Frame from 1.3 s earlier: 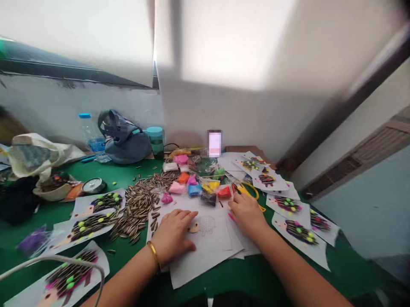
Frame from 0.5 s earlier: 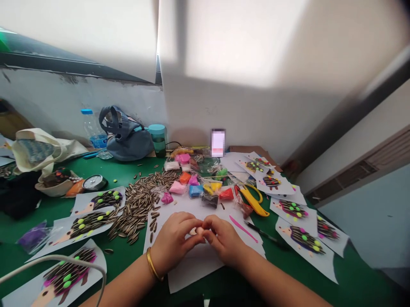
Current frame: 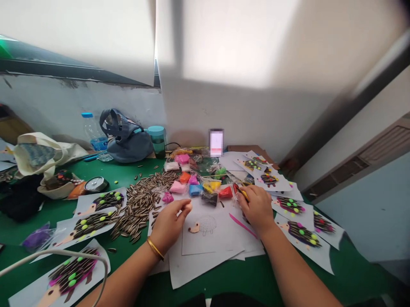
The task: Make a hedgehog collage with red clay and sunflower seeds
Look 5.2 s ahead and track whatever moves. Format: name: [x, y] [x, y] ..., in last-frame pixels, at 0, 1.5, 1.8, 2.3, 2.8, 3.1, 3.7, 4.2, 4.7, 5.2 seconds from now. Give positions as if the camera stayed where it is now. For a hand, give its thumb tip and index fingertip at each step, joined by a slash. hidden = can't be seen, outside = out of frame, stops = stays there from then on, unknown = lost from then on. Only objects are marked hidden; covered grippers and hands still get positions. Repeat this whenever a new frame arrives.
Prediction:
bag of pale pink clay: [177, 188] [176, 187] [179, 188] [178, 189] [178, 196] [178, 197] [178, 197] [181, 204] [178, 201] [178, 201]
left hand: [189, 207]/[190, 201] [183, 206]/[186, 199] [180, 209]/[185, 196] [178, 208]/[181, 204] [181, 208]/[183, 201] [180, 200]/[177, 202] [180, 203]/[182, 201] [179, 203]/[179, 202] [191, 239]/[193, 224] [191, 250]/[201, 218]
right hand: [241, 194]/[240, 188] [186, 185]/[186, 184] [186, 189]/[189, 189] [184, 191]/[187, 192] [187, 195]/[189, 198] [184, 197]/[188, 201] [184, 197]/[186, 202] [193, 199]/[190, 200] [210, 238]/[200, 235] [223, 225]/[223, 221]

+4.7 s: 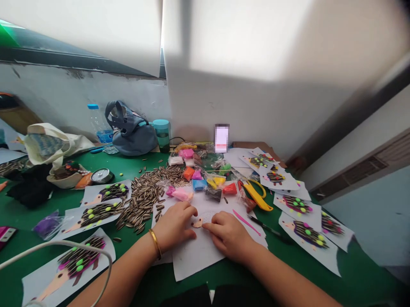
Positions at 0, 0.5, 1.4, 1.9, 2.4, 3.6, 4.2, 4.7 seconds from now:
hedgehog drawing card: [206, 232] [211, 226] [212, 222] [208, 226] [214, 223] [216, 220] stops
large white paper sheet: [201, 256] [201, 259] [210, 255] stops
pink sculpting tool: [247, 223] [247, 223] [222, 215] [230, 234] [236, 234] [228, 237] [224, 242] [221, 246]
left hand: [195, 233]/[197, 218] [194, 243]/[205, 213] [206, 237]/[206, 205] [198, 244]/[205, 208] [210, 244]/[209, 210] [205, 239]/[208, 217] unknown
right hand: [213, 233]/[203, 229] [227, 220]/[227, 216] [224, 214]/[221, 211] [219, 226]/[219, 218] [225, 233]/[218, 230] [221, 238]/[219, 236] [222, 239]/[216, 239] [224, 244]/[216, 245]

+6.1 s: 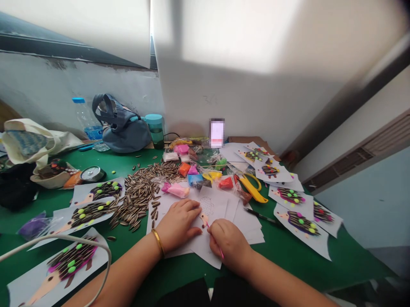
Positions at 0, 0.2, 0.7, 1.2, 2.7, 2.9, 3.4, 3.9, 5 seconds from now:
hedgehog drawing card: [212, 214] [212, 214] [212, 214] [211, 217] [206, 226] stops
pink sculpting tool: [217, 242] [216, 242] [216, 240] [224, 210] hidden hidden [236, 210] stops
bag of red clay: [226, 182] [226, 182] [226, 182] [226, 182] [208, 206] [207, 206] [205, 207] [207, 210] [225, 184]
left hand: [199, 231]/[204, 212] [199, 231]/[204, 212] [199, 232]/[204, 212] [197, 230]/[203, 211] [200, 210]/[198, 210] [196, 207]/[196, 210] [196, 207]/[198, 205] [200, 211]/[203, 209] [194, 205]/[193, 210]
right hand: [217, 235]/[211, 238] [218, 235]/[211, 239] [217, 235]/[210, 236] [228, 219]/[222, 213] [209, 211]/[205, 204] [208, 211]/[203, 204] [206, 210]/[202, 205] [207, 212]/[201, 208] [230, 184]/[225, 176]

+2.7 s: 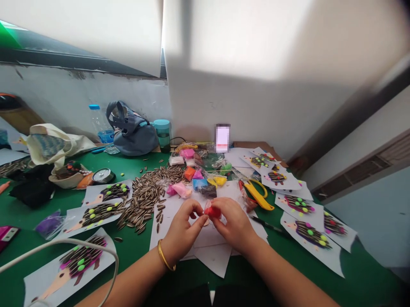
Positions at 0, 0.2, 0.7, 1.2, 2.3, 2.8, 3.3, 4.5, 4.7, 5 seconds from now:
bag of red clay: [213, 211] [212, 212] [210, 213] [212, 216] [230, 190] [235, 189] stops
left hand: [205, 215]/[203, 215] [200, 212]/[201, 215] [200, 212]/[203, 210] [205, 216]/[208, 215] [199, 210]/[198, 215] [198, 209]/[196, 216] [203, 213]/[199, 215] [195, 217]/[205, 210] stops
right hand: [213, 217]/[210, 210] [213, 216]/[208, 209] [210, 216]/[206, 210] [212, 218]/[206, 214] [235, 190]/[230, 182] [220, 211]/[211, 202] [217, 213]/[209, 205] [213, 218]/[204, 211] [208, 221]/[201, 214] [206, 221]/[200, 210]

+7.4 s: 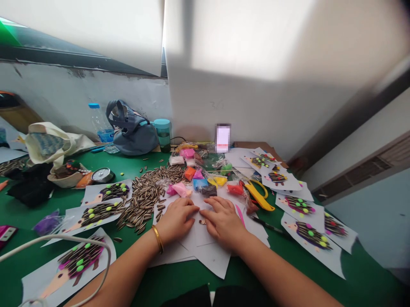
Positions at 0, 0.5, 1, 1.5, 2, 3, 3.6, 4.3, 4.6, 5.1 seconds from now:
right hand: [206, 221]/[200, 214] [206, 221]/[200, 216] [205, 222]/[199, 217] [209, 219]/[200, 212] [206, 221]/[199, 217] [218, 226]/[204, 224] stops

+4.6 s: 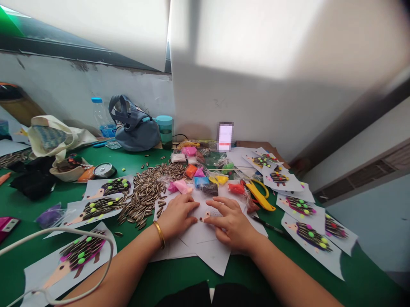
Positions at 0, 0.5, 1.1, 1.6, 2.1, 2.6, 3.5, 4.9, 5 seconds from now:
hedgehog drawing card: [212, 228] [212, 228] [217, 221] stops
bag of black clay: [210, 188] [210, 188] [210, 188] [210, 188] [210, 188] [212, 189] [214, 205] stops
left hand: [196, 220]/[201, 206] [196, 220]/[201, 206] [196, 220]/[203, 208] [194, 217]/[203, 212] [196, 215]/[202, 213] [198, 215]/[202, 213] [206, 208]/[208, 206] [203, 207]/[204, 207] [203, 206]/[202, 208]
right hand: [218, 227]/[205, 222] [218, 227]/[205, 223] [232, 205]/[223, 201] [235, 209]/[227, 207] [226, 193]/[221, 186] [217, 195]/[213, 188] [219, 209]/[208, 197] [215, 212]/[207, 199] [215, 211]/[208, 198]

